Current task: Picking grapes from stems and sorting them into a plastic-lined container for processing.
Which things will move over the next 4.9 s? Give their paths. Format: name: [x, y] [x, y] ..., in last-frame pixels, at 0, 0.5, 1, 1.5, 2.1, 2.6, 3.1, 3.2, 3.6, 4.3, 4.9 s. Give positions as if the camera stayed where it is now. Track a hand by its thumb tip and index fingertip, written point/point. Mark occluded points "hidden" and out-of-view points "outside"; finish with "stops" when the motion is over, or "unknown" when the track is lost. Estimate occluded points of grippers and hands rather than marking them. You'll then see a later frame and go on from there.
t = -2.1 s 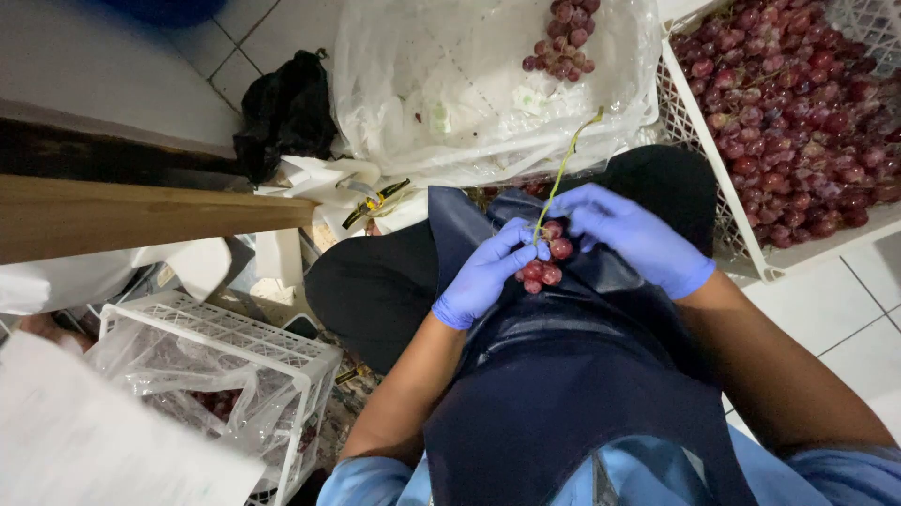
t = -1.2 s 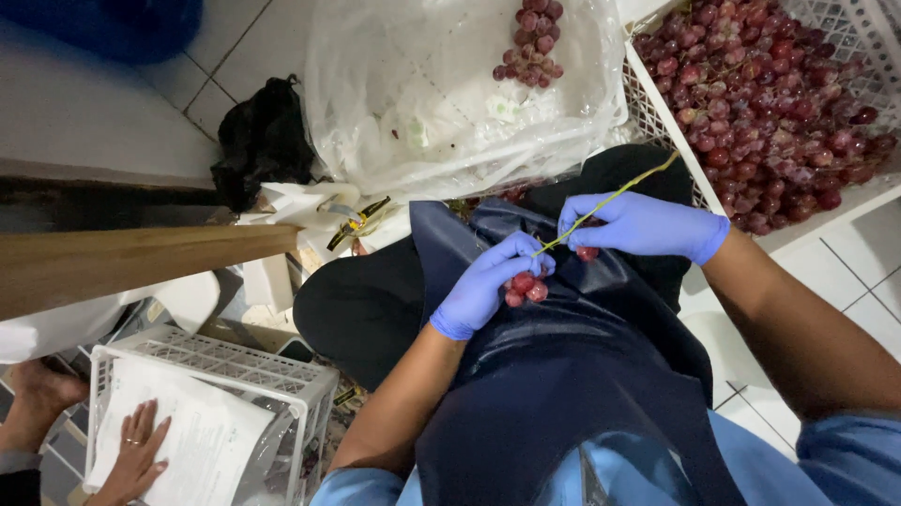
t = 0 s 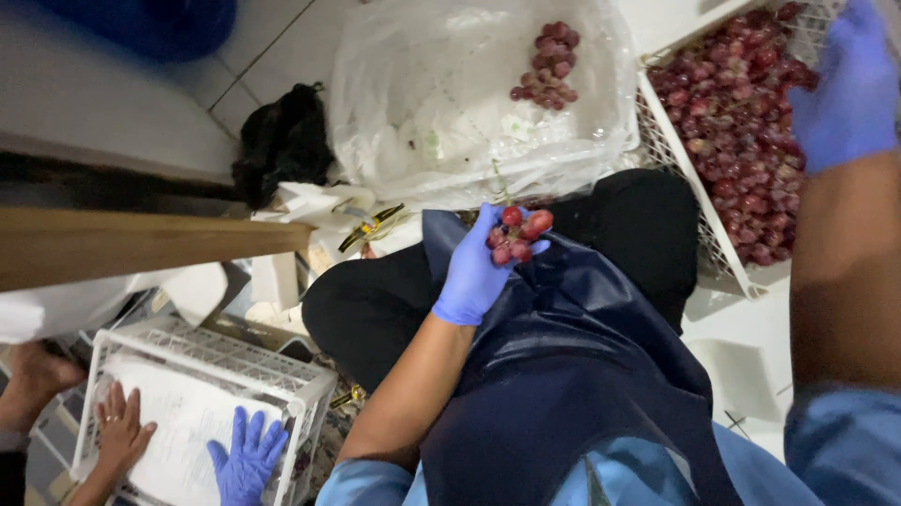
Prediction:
grape sprig with long green stem: [515, 232] [513, 245] [517, 264] [492, 263] [518, 250] [517, 240] [524, 251] [527, 244] [539, 266] [539, 277] [562, 306]
left hand: [486, 207]/[520, 209] [512, 227]/[517, 232] [523, 251]/[519, 258] [488, 240]/[489, 253] [500, 220]/[506, 224] [508, 245]/[501, 241] [525, 268]/[519, 264] [529, 272]/[525, 269] [537, 288]/[533, 286] [540, 278]/[536, 295] [564, 301]/[561, 322]
right hand: [821, 36]/outside [520, 251]/[516, 218] [524, 260]/[523, 253] [720, 143]/[712, 146] [525, 251]/[527, 240] [528, 247]/[527, 237] [533, 268]/[534, 259] [539, 272]/[539, 265] [556, 268]/[547, 266] [539, 285]/[544, 281] [594, 322]/[597, 319]

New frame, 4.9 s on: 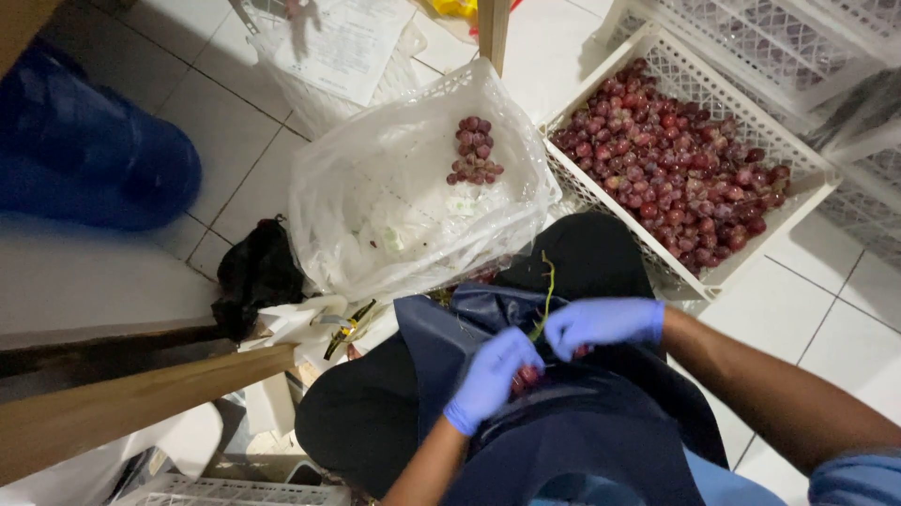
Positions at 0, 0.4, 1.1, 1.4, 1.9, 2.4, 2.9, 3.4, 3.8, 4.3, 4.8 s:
grape sprig with long green stem: [532, 351] [497, 283] [488, 243] [498, 259] [514, 305] [518, 316] [549, 361] [416, 339] [302, 321] stops
left hand: [526, 346]/[531, 367] [474, 258]/[498, 250] [479, 253]/[476, 245] [478, 257]/[481, 259] [512, 330]/[510, 333] [550, 333]/[551, 319] [557, 400]/[561, 400] [398, 340]/[394, 350] [272, 366]/[208, 339] [534, 277]/[532, 244] [468, 165]/[468, 168]
right hand: [565, 358]/[566, 354] [635, 148]/[636, 139] [486, 272]/[493, 261] [491, 267]/[493, 257] [524, 327]/[536, 328] [552, 329]/[548, 333] [560, 385]/[573, 394] [644, 216]/[625, 220] [610, 179]/[594, 160] [506, 318]/[505, 265] [622, 152]/[616, 134]

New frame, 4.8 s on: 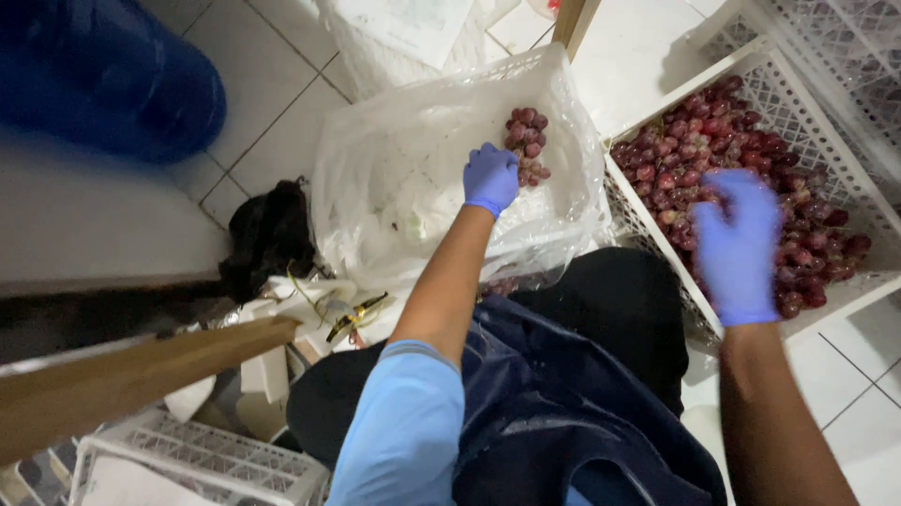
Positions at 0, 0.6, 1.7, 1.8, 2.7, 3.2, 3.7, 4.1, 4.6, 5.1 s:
large red grape bunch: [527, 148] [508, 179] [461, 213] stops
small red grape cluster: hidden hidden [522, 276] [516, 283] [543, 332] [531, 324] [526, 326] [531, 337] [532, 343] [520, 336]
left hand: [516, 164]/[515, 166] [513, 180]/[512, 187] [496, 272]/[512, 246] [495, 287]/[510, 269] [552, 326]/[549, 321] [509, 292]/[543, 295] [534, 314]/[537, 301] [534, 335]/[534, 324] [543, 352]/[540, 346] [533, 339]/[528, 333]
right hand: [704, 201]/[702, 179] [517, 189]/[523, 182] [535, 260]/[537, 255] [528, 265]/[530, 259] [548, 325]/[545, 290] [727, 256]/[738, 226] [532, 325]/[534, 310] [548, 337]/[540, 314] [545, 349]/[541, 346] [551, 344]/[539, 310]

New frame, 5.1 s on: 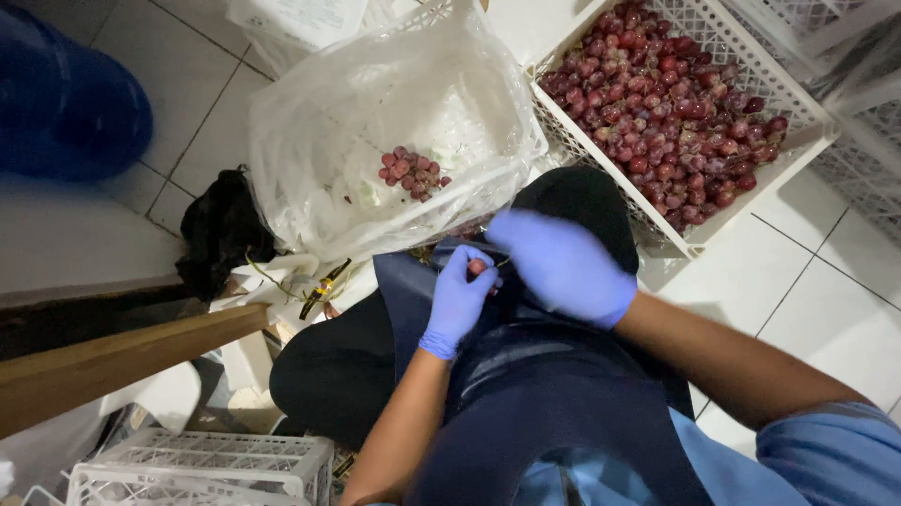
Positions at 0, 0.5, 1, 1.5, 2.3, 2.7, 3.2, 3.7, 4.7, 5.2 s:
large red grape bunch: [412, 173] [412, 173] [412, 173] [412, 173] [424, 154] [423, 183] [420, 209] [416, 204] [410, 239] [478, 297]
small red grape cluster: [481, 268] [489, 310] [467, 304] [553, 201] hidden hidden hidden hidden hidden hidden
left hand: [494, 269]/[489, 264] [496, 299]/[493, 305] [479, 295]/[479, 296] [434, 214]/[427, 192] [395, 147]/[387, 148] [374, 180]/[375, 189] [376, 208]/[375, 217] [370, 215]/[367, 222] [365, 239]/[368, 244] [433, 325]/[437, 326]
right hand: [502, 257]/[485, 227] [497, 312]/[489, 297] [492, 289]/[475, 274] [547, 179]/[539, 197] [417, 151]/[417, 119] [407, 191]/[397, 171] [429, 233]/[437, 249] [397, 226]/[397, 189] [669, 66]/[673, 90] [448, 310]/[457, 307]

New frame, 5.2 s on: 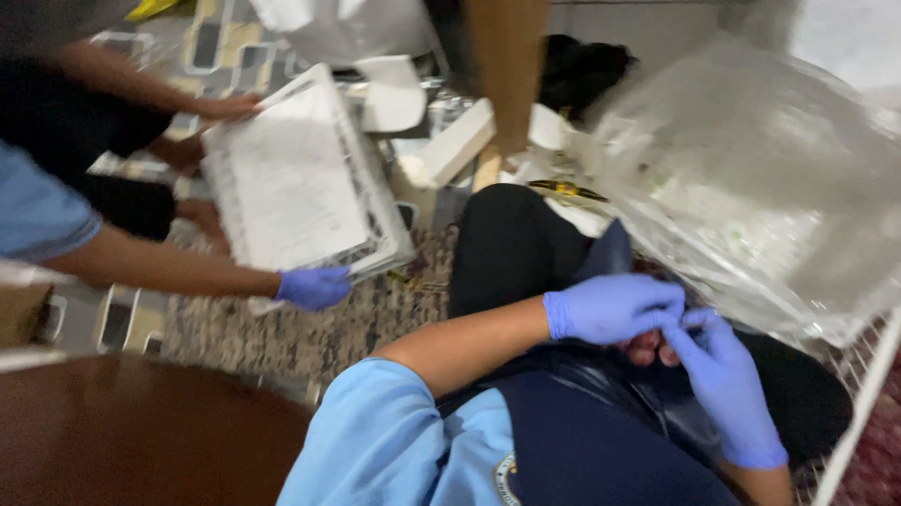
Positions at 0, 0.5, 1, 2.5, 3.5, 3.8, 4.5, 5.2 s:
large red grape bunch: [650, 342] [564, 419] [554, 486] [695, 278] [820, 312] [863, 359] outside [859, 253]
left hand: [675, 323]/[666, 325] [621, 396]/[604, 394] [561, 458]/[546, 444] [710, 252]/[704, 248] [801, 312]/[799, 301] [839, 358]/[840, 348] outside [838, 276]/[819, 261]
right hand: [669, 326]/[674, 333] [722, 434]/[719, 454] outside [694, 273]/[714, 256] [793, 311]/[796, 311] [830, 361]/[831, 356] outside [837, 260]/[845, 240]

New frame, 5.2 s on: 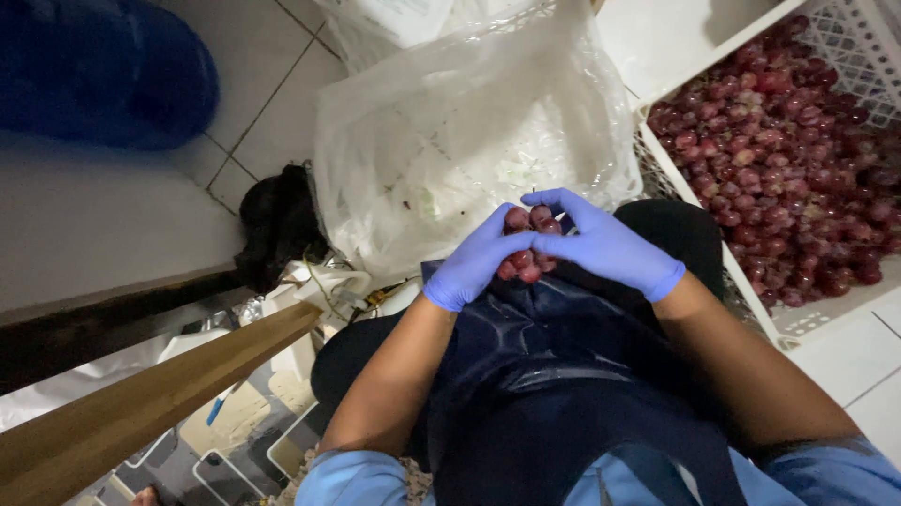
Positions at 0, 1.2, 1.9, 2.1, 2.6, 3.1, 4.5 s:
large red grape bunch: [529, 243] [498, 199] [503, 200] [506, 204] [491, 214] [490, 203] [485, 198]
handful of red grapes: hidden hidden hidden hidden [594, 159] [660, 157] [802, 123]
single red grape: hidden hidden hidden hidden [579, 177] [487, 108] [487, 108]
left hand: [548, 244]/[532, 235] [498, 208]/[487, 190] [486, 210]/[486, 186] [505, 219]/[495, 192] [508, 214]/[496, 192] [505, 195]/[490, 177] [491, 195]/[478, 180]
right hand: [532, 241]/[528, 204] [516, 190]/[517, 184] [527, 198]/[512, 181] [517, 207]/[520, 174] [588, 165]/[586, 160] [662, 161]/[660, 153] [827, 94]/[806, 82]

